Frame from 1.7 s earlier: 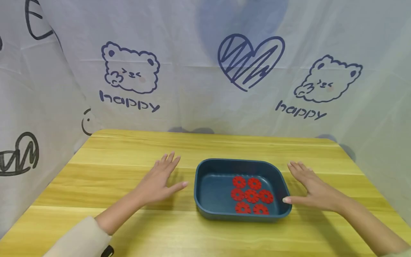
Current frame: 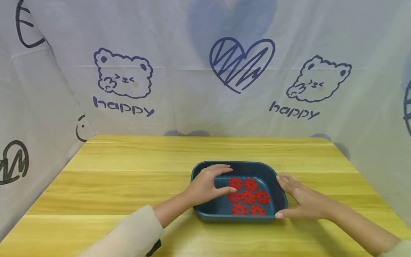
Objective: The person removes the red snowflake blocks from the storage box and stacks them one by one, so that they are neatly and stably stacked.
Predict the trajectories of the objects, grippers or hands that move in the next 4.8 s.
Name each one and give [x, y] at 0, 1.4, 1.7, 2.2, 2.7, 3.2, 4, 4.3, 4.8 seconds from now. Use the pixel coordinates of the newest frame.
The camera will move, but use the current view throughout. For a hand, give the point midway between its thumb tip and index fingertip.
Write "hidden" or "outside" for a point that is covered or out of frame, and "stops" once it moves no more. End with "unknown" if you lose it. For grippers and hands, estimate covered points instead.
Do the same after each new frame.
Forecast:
red snowflake block: [234, 197] [233, 196] [233, 197] [232, 197] [232, 190] [231, 181] [212, 177] [203, 177] [187, 181]
left hand: [231, 178] [227, 192] [225, 193] [224, 192] [227, 185] [226, 178] [206, 177] [198, 178] [181, 181]

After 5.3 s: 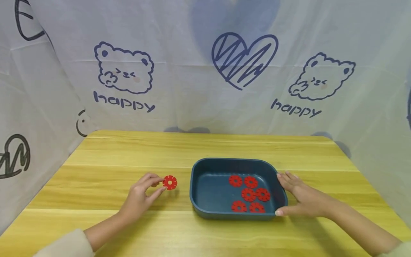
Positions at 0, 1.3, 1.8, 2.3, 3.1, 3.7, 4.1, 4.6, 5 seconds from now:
red snowflake block: [170, 183] [164, 194] stops
left hand: [166, 183] [161, 193] [161, 192] [162, 177] [192, 167] [217, 175] [233, 178] [238, 192] [234, 200]

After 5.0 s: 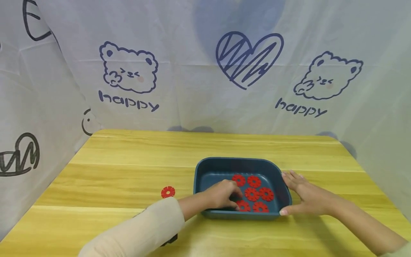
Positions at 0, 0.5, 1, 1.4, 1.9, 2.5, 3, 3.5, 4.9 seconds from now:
red snowflake block: [243, 206] [243, 206] [243, 206] [240, 205] [235, 201] [231, 190] [223, 184] [212, 183] [173, 186]
left hand: [237, 200] [236, 201] [236, 202] [233, 200] [229, 195] [225, 186] [216, 182] [205, 182] [169, 186]

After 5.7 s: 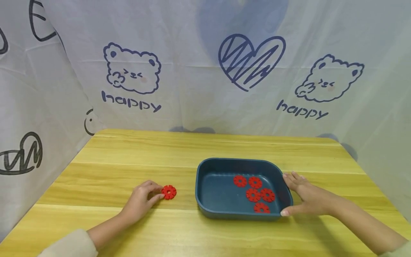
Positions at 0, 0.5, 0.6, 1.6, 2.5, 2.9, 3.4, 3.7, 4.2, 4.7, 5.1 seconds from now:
left hand: [165, 190] [167, 191] [166, 191] [166, 191] [187, 168] [203, 167] [223, 169] [233, 169] [239, 173] [235, 177] [233, 180]

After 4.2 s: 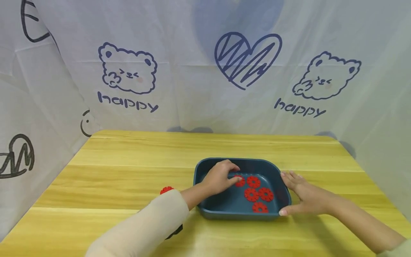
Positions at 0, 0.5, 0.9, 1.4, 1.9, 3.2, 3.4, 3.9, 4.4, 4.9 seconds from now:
red snowflake block: [239, 181] [239, 181] [239, 181] [237, 181] [234, 180] [222, 176] [215, 174] [202, 176] [189, 178] [175, 182]
left hand: [237, 172] [233, 177] [232, 179] [231, 178] [230, 176] [216, 175] [209, 174] [197, 175] [184, 178] [171, 182]

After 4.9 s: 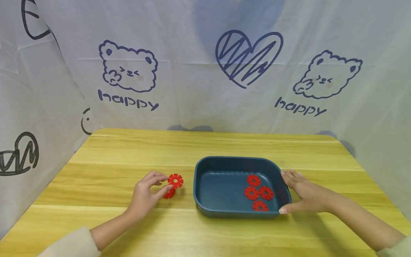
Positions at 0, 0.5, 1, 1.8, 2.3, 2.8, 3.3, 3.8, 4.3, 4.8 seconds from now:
red snowflake block: [175, 181] [168, 189] stops
left hand: [171, 181] [164, 188] [162, 190] [164, 190] [164, 190] [161, 190] [166, 173] [183, 163] [202, 161] [219, 164]

